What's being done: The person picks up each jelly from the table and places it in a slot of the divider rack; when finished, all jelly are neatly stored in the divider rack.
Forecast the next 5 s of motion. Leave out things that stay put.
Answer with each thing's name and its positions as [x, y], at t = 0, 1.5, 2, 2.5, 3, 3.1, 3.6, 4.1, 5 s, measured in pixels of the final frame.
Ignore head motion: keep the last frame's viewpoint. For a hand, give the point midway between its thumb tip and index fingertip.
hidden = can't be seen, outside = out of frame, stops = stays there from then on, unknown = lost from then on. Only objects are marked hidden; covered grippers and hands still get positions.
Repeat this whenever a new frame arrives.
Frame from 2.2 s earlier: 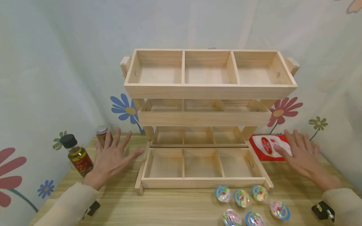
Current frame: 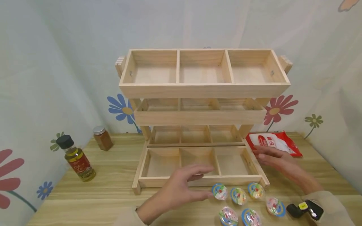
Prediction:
pink jelly cup: [228, 217] [229, 217] [230, 218] [230, 220] [229, 219] [229, 219] [229, 206] [231, 179] [238, 155]
left hand: [209, 181] [229, 213] [228, 217] [229, 218] [228, 218] [228, 218] [228, 206] [230, 178] [236, 154]

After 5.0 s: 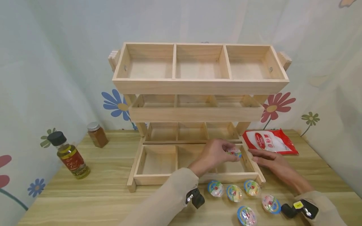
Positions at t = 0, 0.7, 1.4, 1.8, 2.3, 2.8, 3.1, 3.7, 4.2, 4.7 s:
left hand: [232, 152] [234, 151] [236, 153] [236, 154] [236, 155] [234, 155] [234, 154] [231, 151] [233, 154] [228, 166]

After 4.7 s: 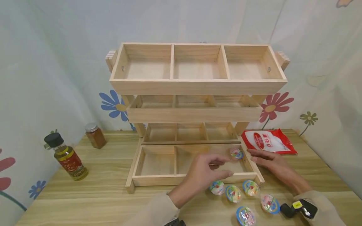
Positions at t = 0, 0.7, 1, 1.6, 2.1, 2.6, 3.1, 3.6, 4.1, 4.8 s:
white jelly cup with blue-green lid: [217, 187] [217, 187] [217, 186] [217, 187] [217, 189] [218, 189] [219, 192] [219, 192] [219, 193] [226, 174]
left hand: [227, 166] [219, 178] [218, 181] [217, 184] [217, 187] [218, 192] [218, 191] [217, 191] [218, 191] [225, 173]

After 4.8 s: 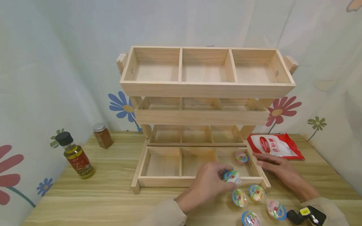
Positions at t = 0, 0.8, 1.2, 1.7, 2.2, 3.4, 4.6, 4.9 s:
white jelly cup with blue-green lid: [231, 178] [241, 164] [242, 164] [244, 166] [246, 169] stops
left hand: [231, 176] [238, 162] [240, 163] [241, 164] [243, 166] [244, 168] [239, 163] [239, 167]

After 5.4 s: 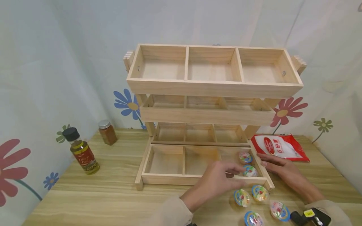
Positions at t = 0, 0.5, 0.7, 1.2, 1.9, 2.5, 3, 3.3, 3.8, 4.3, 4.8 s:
yellow jelly cup: [242, 198] [242, 198] [243, 198] [243, 197] [242, 198] [242, 198] [243, 198] [243, 199] [239, 189] [226, 165] [215, 153]
left hand: [241, 177] [242, 187] [241, 189] [239, 192] [239, 195] [238, 197] [239, 197] [239, 197] [235, 188] [223, 166] [212, 152]

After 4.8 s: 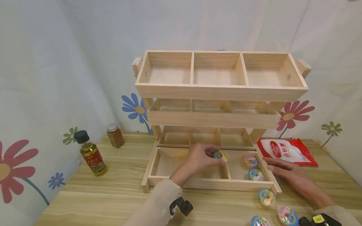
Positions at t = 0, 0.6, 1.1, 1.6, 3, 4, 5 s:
left hand: [218, 155] [213, 154] [212, 154] [213, 156] [213, 158] [211, 156] [243, 184]

